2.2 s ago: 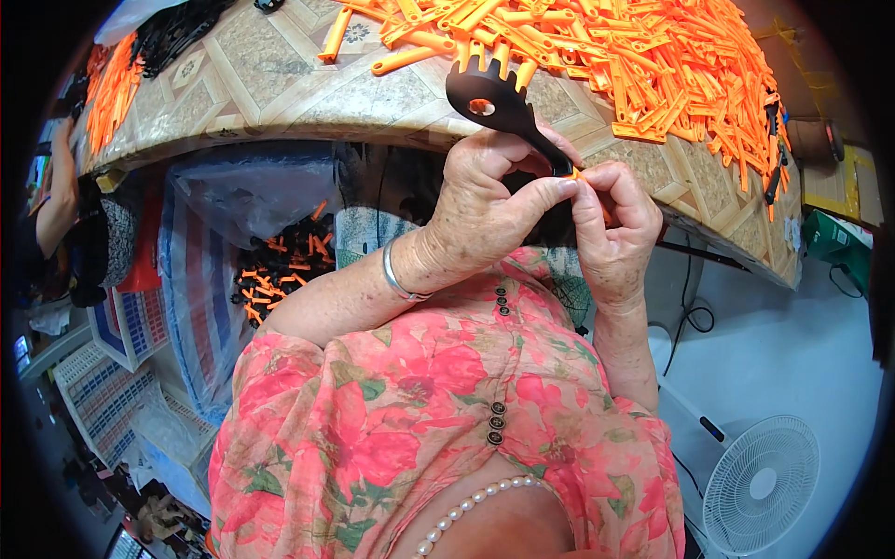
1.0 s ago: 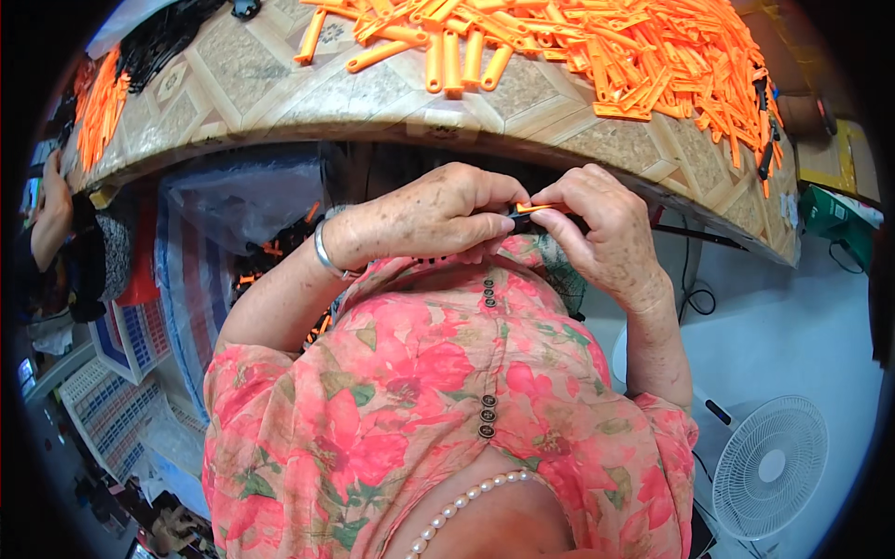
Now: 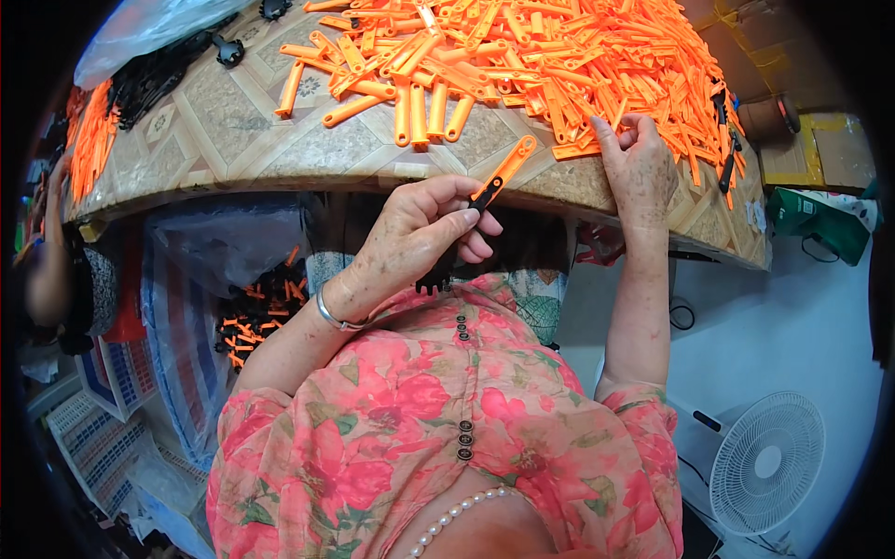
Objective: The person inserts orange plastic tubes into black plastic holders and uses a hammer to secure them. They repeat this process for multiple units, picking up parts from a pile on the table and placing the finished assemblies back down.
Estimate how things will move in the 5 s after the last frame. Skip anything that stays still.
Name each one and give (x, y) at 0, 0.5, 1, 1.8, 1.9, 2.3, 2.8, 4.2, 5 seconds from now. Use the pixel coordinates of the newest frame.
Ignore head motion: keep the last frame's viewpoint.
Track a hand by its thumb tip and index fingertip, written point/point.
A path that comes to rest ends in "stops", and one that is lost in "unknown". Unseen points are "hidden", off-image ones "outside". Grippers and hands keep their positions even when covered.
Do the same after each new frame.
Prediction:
black pasta server head: (450, 249) (447, 260) (448, 276) hidden hidden hidden hidden (456, 245) (469, 242)
orange handle half: (508, 166) (511, 179) (523, 204) (521, 220) (517, 208) (508, 229) (514, 257) (509, 165) (505, 158)
orange handle half: hidden (545, 192) (526, 222) (524, 229) (521, 218) (514, 235) (516, 262) (511, 167) (508, 158)
small hammer with yellow tip: (727, 168) (727, 168) (727, 168) (727, 168) (727, 168) (727, 168) (727, 168) (731, 138) (596, 204)
left hand: (474, 211)/(491, 196) (482, 214)/(499, 207) (493, 236)/(508, 232) (490, 240)/(491, 235) (489, 236)/(489, 234) (490, 247)/(490, 234) (488, 266)/(484, 256) (482, 214)/(494, 202) (484, 211)/(505, 203)
right hand: (602, 122)/(622, 126) (561, 200)/(545, 177) (533, 231)/(518, 211) (544, 224)/(542, 194) (595, 197)/(593, 172) (519, 237)/(514, 207) (510, 267)/(509, 255) (723, 151)/(734, 151) (607, 260)/(612, 216)

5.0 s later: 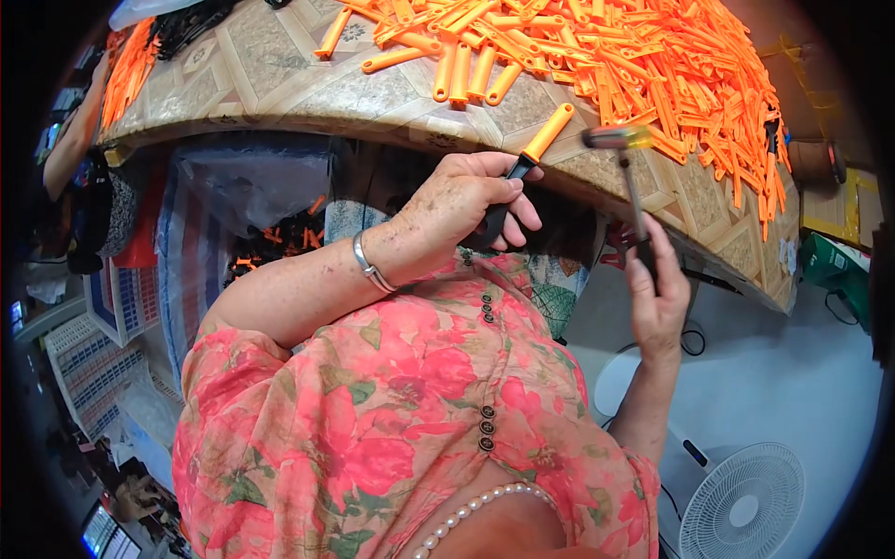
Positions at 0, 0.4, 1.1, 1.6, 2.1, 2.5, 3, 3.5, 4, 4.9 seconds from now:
black pasta server head: (495, 212) (500, 215) (503, 210) (494, 210) (472, 219) (471, 223) (468, 214) (327, 185) hidden hidden
orange handle half: (547, 133) (543, 124) (544, 118) (552, 120) (510, 121) (507, 128) (511, 121) (305, 106) hidden hidden
orange handle half: (550, 134) (546, 125) (547, 119) (557, 123) (513, 123) (510, 129) (514, 122) (308, 108) hidden hidden
small hammer with yellow tip: (633, 198) (629, 200) (618, 186) (638, 181) (578, 192) (580, 180) (587, 173) (758, 161) (776, 155) (776, 195)
left hand: (516, 183)/(539, 180) (519, 178)/(538, 180) (522, 173)/(538, 180) (512, 158)/(536, 185) (484, 153)/(516, 184) (495, 175)/(514, 184) (491, 167)/(510, 179) (325, 159)/(340, 149) (218, 207)/(230, 195) (477, 84)/(493, 74)
right hand: (634, 262)/(647, 217) (620, 258)/(631, 215) (620, 240)/(632, 198) (623, 251)/(637, 211) (594, 246)/(596, 201) (596, 239)/(600, 194) (599, 237)/(602, 191) (729, 204)/(752, 185) (752, 170)/(774, 161) (710, 136)/(710, 122)

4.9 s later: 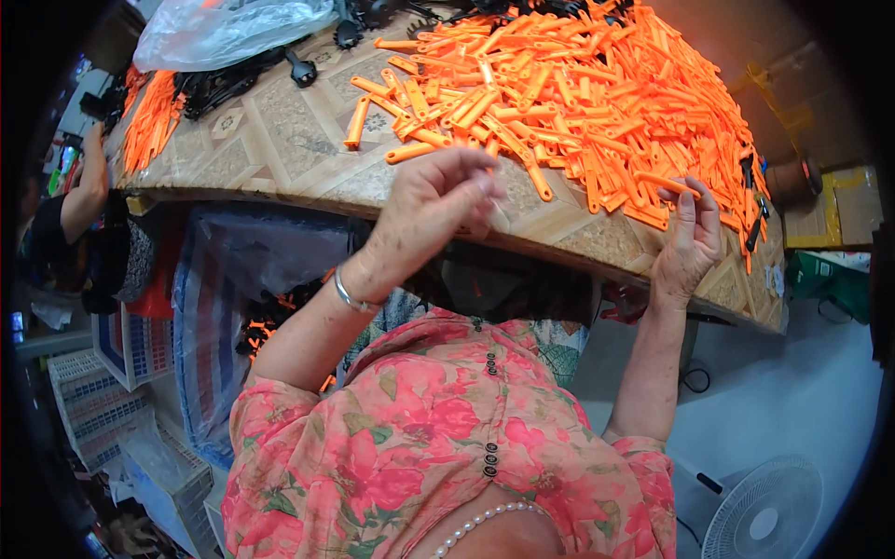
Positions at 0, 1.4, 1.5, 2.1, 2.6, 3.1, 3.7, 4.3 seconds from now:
orange handle half: (668, 184) (603, 215) (603, 216) (606, 221) (608, 211) (608, 249) (579, 263) (536, 268)
black spoon head: hidden hidden hidden outside (536, 166) (528, 242) (523, 258) (513, 272)
left hand: (486, 179)/(498, 167) (423, 26)/(399, 27) (445, 26)/(404, 33) outside (504, 150)/(532, 151) (529, 253)/(535, 230) (516, 265)/(516, 254) (522, 290)/(505, 268)
right hand: (684, 193)/(683, 180) (601, 220)/(611, 211) (600, 221)/(611, 212) (601, 222)/(613, 219) (607, 219)/(608, 194) (590, 251)/(583, 242) (563, 266)/(559, 227) (543, 276)/(533, 253)

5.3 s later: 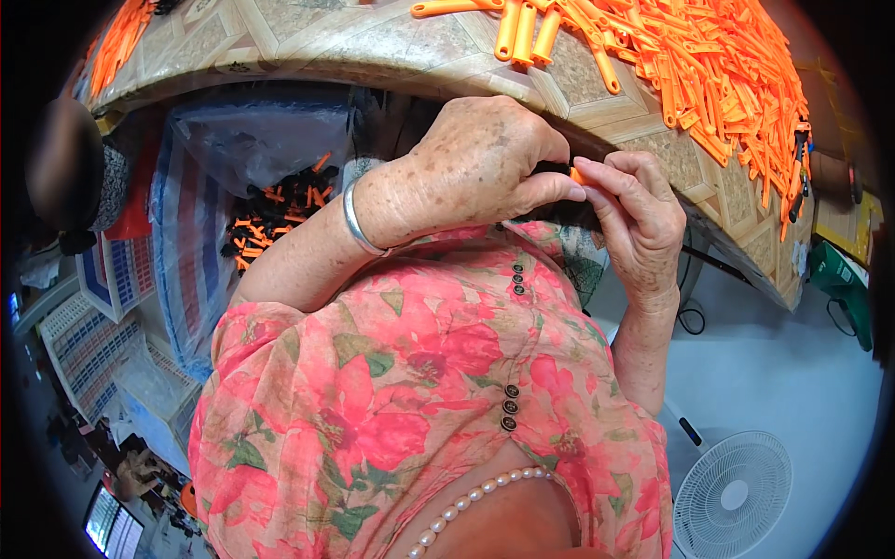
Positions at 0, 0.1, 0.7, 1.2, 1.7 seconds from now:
orange handle half: (579, 176) (574, 178) (564, 195) (546, 207) (541, 202)
left hand: (558, 194)/(545, 160) (551, 194)/(539, 164) (539, 198)/(527, 185) (527, 215)/(514, 201) (524, 209)/(508, 197)
right hand: (584, 189)/(584, 161) (580, 194)/(580, 166) (564, 201)/(567, 197) (540, 217)/(549, 208) (545, 209)/(559, 207)

